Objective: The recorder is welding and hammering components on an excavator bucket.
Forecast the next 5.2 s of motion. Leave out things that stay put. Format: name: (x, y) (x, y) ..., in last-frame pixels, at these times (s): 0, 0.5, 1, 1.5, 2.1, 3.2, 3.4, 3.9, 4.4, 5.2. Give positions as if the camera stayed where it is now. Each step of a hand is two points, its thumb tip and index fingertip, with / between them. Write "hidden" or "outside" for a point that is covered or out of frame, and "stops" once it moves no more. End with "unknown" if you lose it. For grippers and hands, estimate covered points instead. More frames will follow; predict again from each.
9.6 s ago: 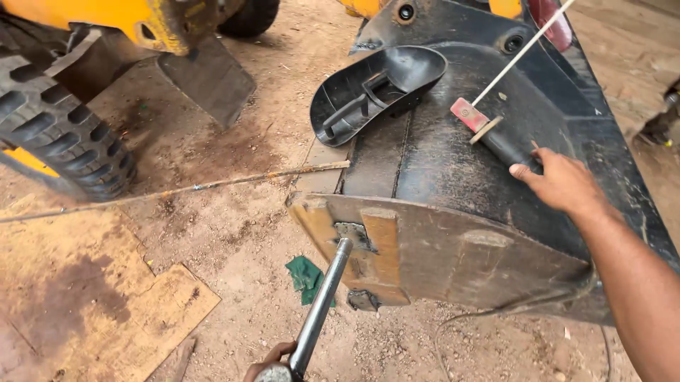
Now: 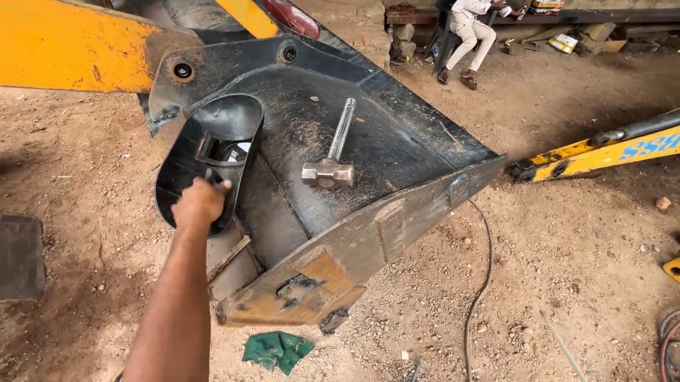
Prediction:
black handheld welding shield: (210, 161) (146, 144) outside outside outside outside outside outside outside outside
left hand: (225, 179)/(200, 185) (187, 186)/(187, 201) outside outside outside outside outside outside outside outside

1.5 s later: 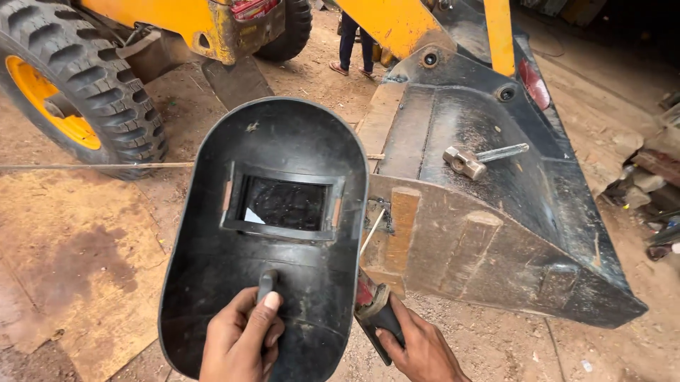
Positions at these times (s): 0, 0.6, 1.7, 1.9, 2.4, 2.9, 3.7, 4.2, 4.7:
black handheld welding shield: (268, 239) (281, 242) (382, 275) (362, 264) (259, 239) (325, 242) (368, 248) (241, 227) (241, 224)
red and black electrode holder with welding rod: (374, 306) (385, 298) hidden hidden (377, 291) (400, 318) (383, 310) (371, 304) (368, 316)
left hand: (271, 290)/(281, 305) (285, 301)/(291, 311) (356, 341)/(357, 334) (341, 332)/(345, 337) (267, 290)/(280, 308) (305, 295)/(312, 309) (348, 291)/(350, 308) (254, 259)/(265, 274) (249, 255)/(259, 272)
right hand: (382, 332)/(395, 293) (384, 320)/(399, 285) outside/(408, 368) (400, 354)/(400, 334) (385, 312)/(395, 275) (389, 310)/(391, 290) (391, 326)/(392, 314) (382, 331)/(390, 288) (381, 348)/(383, 311)

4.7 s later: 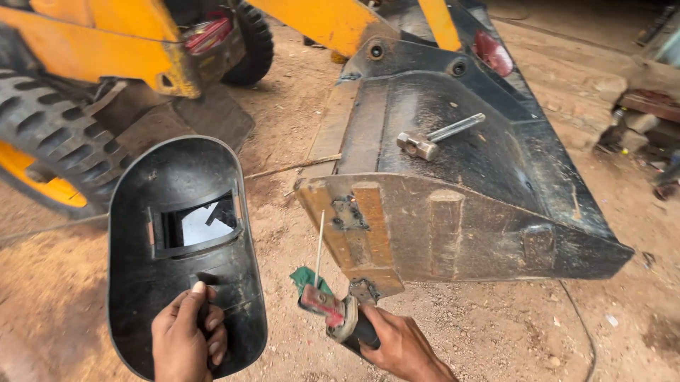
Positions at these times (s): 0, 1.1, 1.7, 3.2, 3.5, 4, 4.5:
black handheld welding shield: (187, 255) (229, 213) (295, 240) (225, 202) (231, 202) (298, 239) (254, 216)
red and black electrode holder with welding rod: (345, 319) (358, 307) hidden (357, 304) (357, 303) (355, 310) (353, 319)
left hand: (200, 284)/(214, 298) (220, 253)/(232, 273) (266, 276)/(269, 295) (220, 240)/(230, 259) (224, 240)/(234, 260) (269, 273)/(270, 294) (244, 258)/(250, 280)
right hand: (362, 349)/(360, 311) (364, 326)/(377, 302) (372, 325)/(377, 313) (362, 327)/(375, 298) (364, 325)/(378, 298) (359, 321)/(371, 299) (353, 340)/(368, 319)

